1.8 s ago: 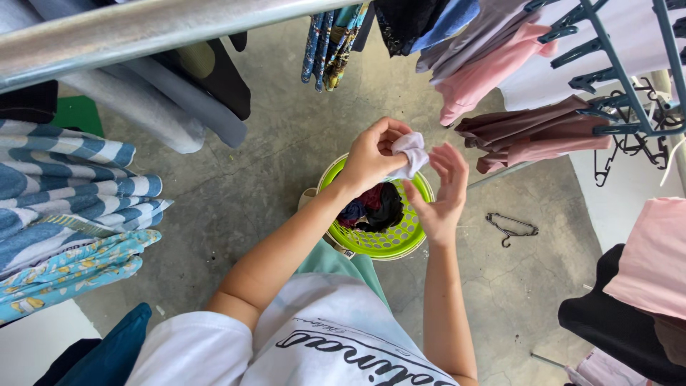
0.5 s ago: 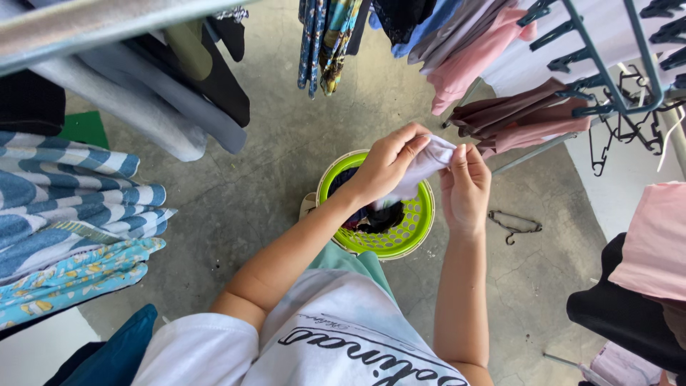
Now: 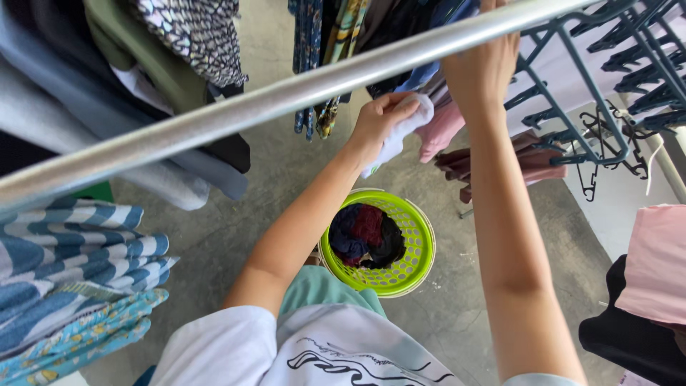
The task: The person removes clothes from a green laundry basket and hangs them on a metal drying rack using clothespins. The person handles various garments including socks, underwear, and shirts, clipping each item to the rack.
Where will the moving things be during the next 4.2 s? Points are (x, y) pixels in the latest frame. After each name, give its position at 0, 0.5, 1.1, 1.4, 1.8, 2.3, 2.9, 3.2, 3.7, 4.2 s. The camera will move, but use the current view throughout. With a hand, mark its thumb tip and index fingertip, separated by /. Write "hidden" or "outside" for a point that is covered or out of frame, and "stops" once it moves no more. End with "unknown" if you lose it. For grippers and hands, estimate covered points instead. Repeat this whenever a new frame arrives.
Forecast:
white sock: (401, 129) (413, 86) (428, 64) (416, 83) stops
green laundry basket: (375, 243) (375, 243) (375, 243) (375, 243) (377, 228) stops
blue clothespin hanger: (563, 86) (530, 51) (538, 56) hidden hidden hidden hidden hidden hidden hidden
navy garment: (345, 234) (345, 234) (345, 234) (345, 234) (345, 234) (338, 219) (348, 212) (337, 214) stops
maroon garment: (368, 225) (368, 225) (368, 225) (368, 225) (368, 225) (368, 225) (377, 232) (367, 211) stops
left hand: (415, 106)/(416, 95) (411, 69)/(413, 67) (419, 63)/(423, 65) (398, 118)/(390, 108) (343, 218)/(338, 215) (342, 257)/(331, 247) (339, 256)/(336, 241) stops
right hand: (448, 42)/(482, 7) (439, 25)/(457, 9) (453, 36)/(449, 24) (445, 99)/(459, 80) (398, 236)/(398, 232) (366, 258)/(362, 246) (396, 226)/(392, 211) (378, 253)/(372, 249) (383, 249)/(384, 243) (375, 271)/(373, 268)

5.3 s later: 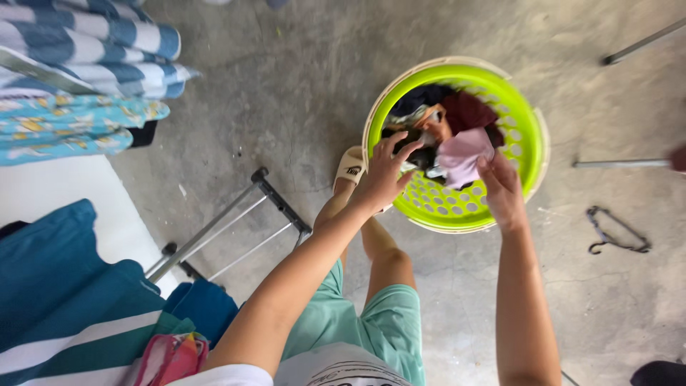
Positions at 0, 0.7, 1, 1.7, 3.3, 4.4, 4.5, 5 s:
red lace underwear: hidden hidden hidden hidden hidden (496, 161) (496, 161) (461, 163)
green laundry basket: (456, 146) (456, 146) (456, 146) (456, 146) (456, 146) (481, 157) (491, 156) (438, 153)
maroon garment: (468, 112) (468, 112) (468, 112) (468, 112) (468, 112) (452, 116) (434, 127) (439, 130)
black garment: (461, 169) (461, 169) (461, 169) (461, 169) (461, 169) (465, 155) (440, 167) (427, 178)
left hand: (412, 174)/(420, 144) (552, 1)/(565, 5) outside/(533, 49) outside outside (425, 155)/(437, 145) (407, 161)/(411, 152) (433, 152)/(426, 141)
right hand: (477, 161)/(474, 163) outside outside outside unknown

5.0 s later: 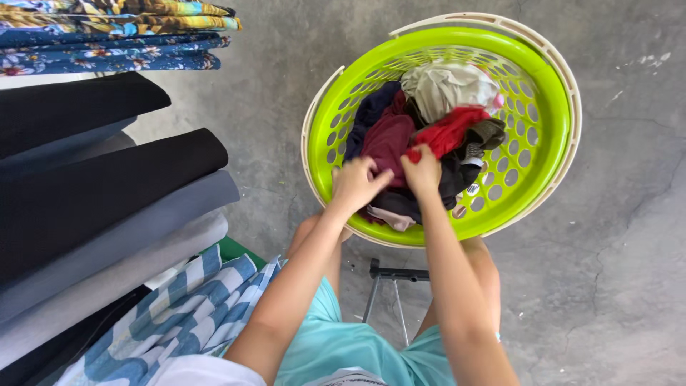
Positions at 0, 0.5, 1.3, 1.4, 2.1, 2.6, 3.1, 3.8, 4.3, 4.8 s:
red lace underwear: (448, 131) (405, 351) hidden hidden outside outside outside hidden outside outside
maroon garment: (387, 143) (373, 182) (335, 288) stops
left hand: (393, 184)/(382, 176) (356, 296)/(363, 284) unknown
right hand: (405, 153)/(415, 148) outside/(494, 360) unknown

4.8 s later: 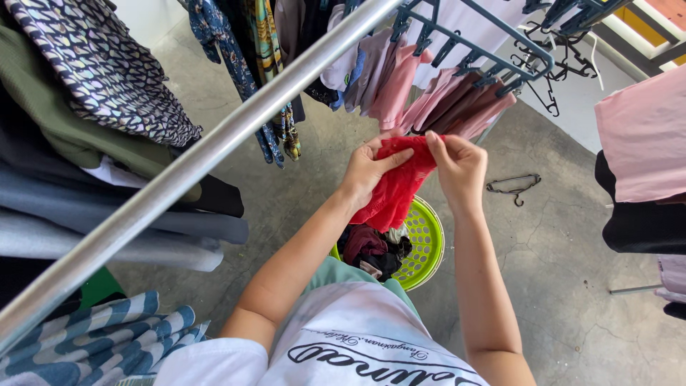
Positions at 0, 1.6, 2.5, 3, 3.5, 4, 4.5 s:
red lace underwear: (399, 180) (402, 122) (424, 113) stops
maroon garment: (362, 242) (362, 242) (414, 216) (424, 214) stops
pink and white bra: hidden hidden (414, 223) (386, 221) (380, 239) (396, 237) (423, 229)
pale green garment: (397, 233) (397, 233) (394, 215) (411, 234) (414, 224) (423, 217) (423, 217)
left hand: (404, 152)/(402, 135) (407, 140)/(379, 123) (390, 241)/(385, 219) (377, 230)/(376, 210) (367, 259)/(369, 238) (390, 246)/(382, 230) (365, 234)/(365, 232)
right hand: (436, 134)/(435, 141) (482, 128)/(495, 118) (403, 229)/(408, 232) (378, 245)/(377, 242) (399, 236)/(396, 229) (406, 260)/(403, 254) (377, 265)/(388, 254)

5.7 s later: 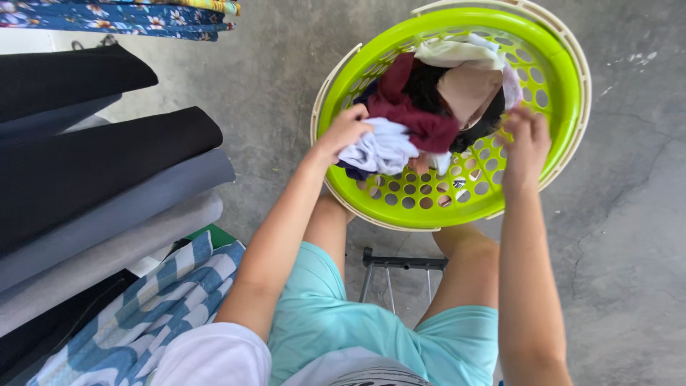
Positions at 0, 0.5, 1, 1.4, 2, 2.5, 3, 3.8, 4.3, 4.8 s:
mauve underwear: hidden hidden hidden hidden (449, 220) (449, 268) (508, 342) outside hidden hidden
navy garment: (356, 166) (404, 121) (382, 109) (360, 130) (398, 180) hidden hidden hidden hidden hidden
maroon garment: (413, 113) (437, 12) (414, 5) (436, 15) (471, 44) (396, 93) stops
pale blue garment: (379, 147) (417, 70) (403, 67) (409, 80) (442, 126) (394, 185) (327, 266) hidden hidden hidden
left hand: (371, 130)/(369, 125) (375, 54)/(378, 36) (368, 45)/(370, 20) (376, 58)/(383, 29) (415, 126)/(407, 111) (402, 249)/(409, 218) (308, 252)/(297, 222) outside unknown
right hand: (516, 118)/(513, 111) (426, 122)/(417, 127) (396, 154)/(399, 154) (380, 148)/(386, 138) (470, 240)/(468, 236) (491, 349)/(503, 294) outside outside outside outside

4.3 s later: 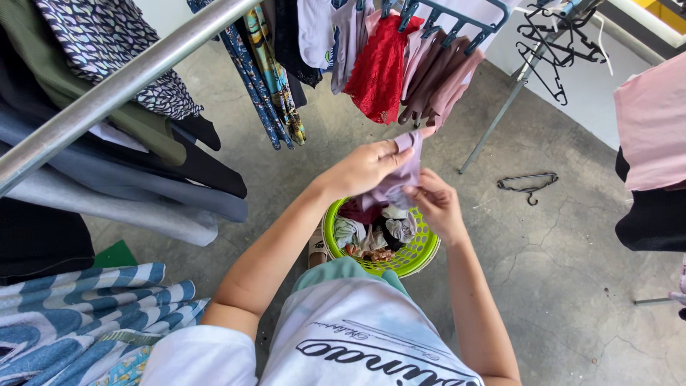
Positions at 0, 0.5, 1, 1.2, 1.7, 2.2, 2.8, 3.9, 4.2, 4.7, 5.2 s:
mauve underwear: (397, 172) (389, 169) (401, 186) (393, 201) (409, 188) (421, 201) (415, 165) (357, 40) (368, 47) (372, 48) (326, 55)
blue clothespin hanger: (442, 17) (442, 17) (442, 17) (442, 17) (442, 17) (442, 17) (442, 17) outside outside outside outside
left hand: (406, 155)/(420, 136) (400, 119)/(417, 75) (424, 110)/(399, 133) (410, 145)/(370, 176) (407, 170)/(405, 166) (397, 130)/(429, 182) (419, 161)/(420, 153) (340, 31)/(342, 23) (353, 20)/(355, 13) (350, 23)/(356, 15) (312, 65)/(307, 64)
right hand: (407, 188)/(403, 186) (428, 195)/(427, 202) (400, 205)/(394, 166) (430, 185)/(401, 158) (460, 186)/(450, 189) (409, 158)/(405, 162) (441, 160)/(439, 159) outside outside outside outside

